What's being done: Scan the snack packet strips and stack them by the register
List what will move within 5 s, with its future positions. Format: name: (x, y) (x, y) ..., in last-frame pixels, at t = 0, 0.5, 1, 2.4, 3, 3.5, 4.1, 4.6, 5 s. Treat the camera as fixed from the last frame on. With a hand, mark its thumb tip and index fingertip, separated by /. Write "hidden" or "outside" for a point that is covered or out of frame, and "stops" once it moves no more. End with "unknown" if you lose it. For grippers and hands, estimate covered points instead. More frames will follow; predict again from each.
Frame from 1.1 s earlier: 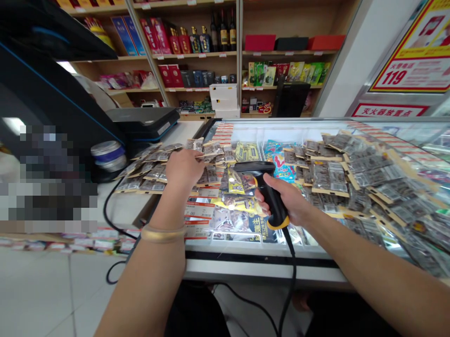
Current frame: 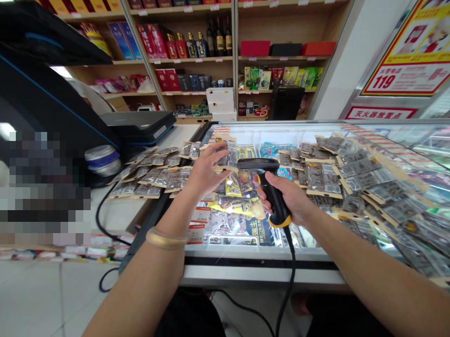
black and yellow barcode scanner: (271, 190) (271, 191) (376, 170) (400, 173) (279, 171) (260, 194) (257, 200) stops
brown snack packet strip: (226, 157) (228, 158) (295, 147) (336, 160) hidden hidden hidden hidden hidden
left hand: (230, 170)/(232, 155) (231, 171)/(234, 156) (296, 165)/(301, 147) (332, 182)/(324, 149) (208, 163)/(197, 159) (212, 173)/(200, 151) (202, 157)/(196, 150) stops
right hand: (261, 172)/(260, 184) (259, 173)/(257, 184) (387, 144)/(356, 156) (418, 150)/(380, 161) (276, 147)/(266, 163) (250, 176)/(246, 188) (247, 184)/(244, 195) (245, 188)/(249, 205) (246, 187)/(246, 202)

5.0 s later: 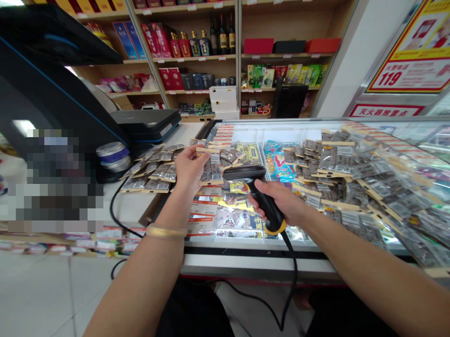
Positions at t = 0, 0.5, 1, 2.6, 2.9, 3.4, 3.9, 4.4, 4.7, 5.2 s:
black and yellow barcode scanner: (262, 195) (363, 174) (400, 193) (255, 189) (254, 194) (255, 194) (319, 165) (421, 160) (399, 164) (383, 157)
brown snack packet strip: (212, 167) (285, 168) (323, 158) hidden hidden hidden hidden hidden hidden hidden
brown snack packet strip: hidden hidden hidden (215, 166) (212, 167) (213, 166) (257, 154) (340, 143) (340, 145) hidden
left hand: (210, 154)/(204, 148) (291, 151)/(280, 147) (300, 173)/(301, 158) (211, 152)/(211, 155) (207, 152)/(208, 155) (208, 152)/(207, 153) (255, 139)/(254, 141) (339, 126)/(334, 124) (343, 142)/(335, 127) (286, 140)/(279, 127)
right hand: (252, 180)/(251, 195) (369, 155)/(338, 162) (413, 176)/(378, 183) (245, 171)/(240, 181) (242, 176)/(241, 187) (240, 177)/(242, 190) (322, 142)/(302, 156) (436, 137)/(397, 148) (414, 141)/(385, 154) (394, 131)/(365, 144)

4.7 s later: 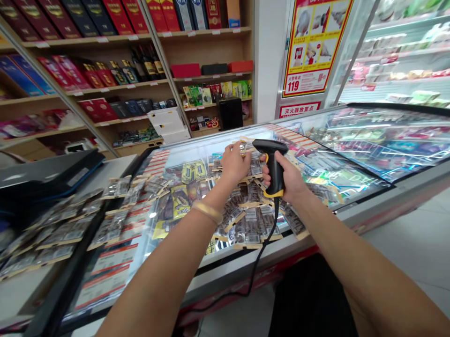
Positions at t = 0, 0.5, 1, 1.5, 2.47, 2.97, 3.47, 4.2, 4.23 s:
black and yellow barcode scanner: (273, 166) (252, 167) (177, 205) (176, 221) (171, 224) (175, 215) (250, 177) (258, 178) (257, 177)
brown snack packet strip: (110, 227) (110, 227) (110, 232) (118, 229) (119, 212) (130, 206) (223, 178) stops
left hand: (247, 153)/(241, 141) (201, 163)/(196, 152) (129, 209)/(110, 212) (143, 216)/(128, 219) (123, 201)/(126, 196) (127, 198)/(125, 192) (216, 171)/(204, 158) (209, 179)/(205, 168) (205, 178)/(200, 168)
right hand: (273, 149)/(265, 160) (249, 148)/(241, 160) (165, 188)/(164, 201) (161, 208)/(164, 218) (154, 215)/(166, 225) (161, 201)/(166, 212) (248, 160)/(239, 170) (254, 161)/(245, 170) (253, 159)/(244, 169)

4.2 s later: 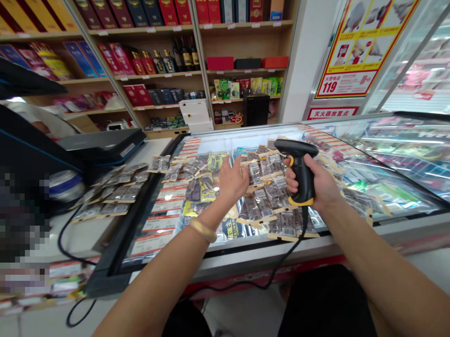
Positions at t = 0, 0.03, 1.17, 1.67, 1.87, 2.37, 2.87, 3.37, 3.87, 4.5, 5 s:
black and yellow barcode scanner: (302, 170) (302, 169) (215, 189) (214, 191) (213, 191) (243, 171) (327, 162) (314, 162) (223, 180) (227, 186) (222, 190)
brown snack packet strip: (174, 169) (174, 169) (167, 166) (175, 166) (181, 164) (197, 158) (284, 150) (277, 157) hidden hidden hidden
brown snack packet strip: hidden hidden hidden hidden hidden hidden (197, 165) (197, 165) (189, 169) (186, 173) (182, 167)
left hand: (243, 166)/(238, 156) (239, 165)/(234, 155) (167, 165)/(168, 163) (176, 165)/(176, 162) unknown
right hand: (301, 153)/(288, 162) (301, 151)/(288, 160) (205, 174)/(208, 185) (202, 177)/(205, 187) (202, 178)/(206, 189) (237, 153)/(230, 165) (330, 143)/(315, 153) (315, 143)/(300, 154) (214, 164)/(212, 175) (219, 171)/(218, 181) (211, 177)/(215, 187)

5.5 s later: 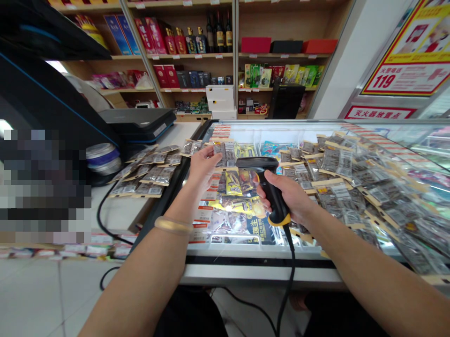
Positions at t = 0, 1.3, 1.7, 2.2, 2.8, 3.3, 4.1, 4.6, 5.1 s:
black and yellow barcode scanner: (271, 189) (419, 181) (350, 163) (272, 181) (273, 183) (274, 184) (273, 188) (272, 190) (309, 173)
brown snack packet strip: (224, 154) (375, 155) hidden hidden hidden hidden hidden hidden hidden
brown snack packet strip: hidden hidden hidden (223, 160) (226, 164) (223, 170) (219, 154) (221, 155) hidden
left hand: (228, 154)/(224, 149) (341, 158)/(339, 146) (242, 146)/(242, 139) (229, 169)/(230, 159) (225, 171)/(225, 169) (219, 177)/(216, 177) (221, 156)/(222, 152) (226, 157)/(226, 155) unknown
right hand: (262, 172)/(259, 183) (433, 157)/(398, 169) (352, 134)/(332, 151) (265, 163)/(260, 173) (266, 166)/(261, 176) (267, 166)/(260, 176) (263, 169)/(258, 180) (261, 171)/(260, 182) (308, 151)/(291, 162)

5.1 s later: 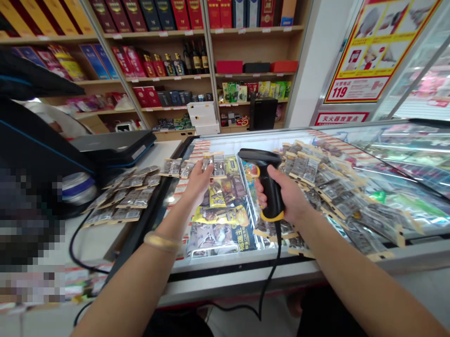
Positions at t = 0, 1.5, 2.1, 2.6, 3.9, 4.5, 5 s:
black and yellow barcode scanner: (268, 183) (231, 174) (228, 189) (235, 200) (235, 209) (328, 181) (336, 187)
brown snack packet strip: (172, 168) (181, 163) (189, 184) hidden (192, 188) (262, 163) (277, 170)
right hand: (264, 165)/(255, 174) (223, 155)/(220, 168) (219, 174)/(216, 182) (226, 184)/(227, 194) (222, 195)/(226, 207) (329, 161)/(310, 170) (337, 168)/(319, 176)

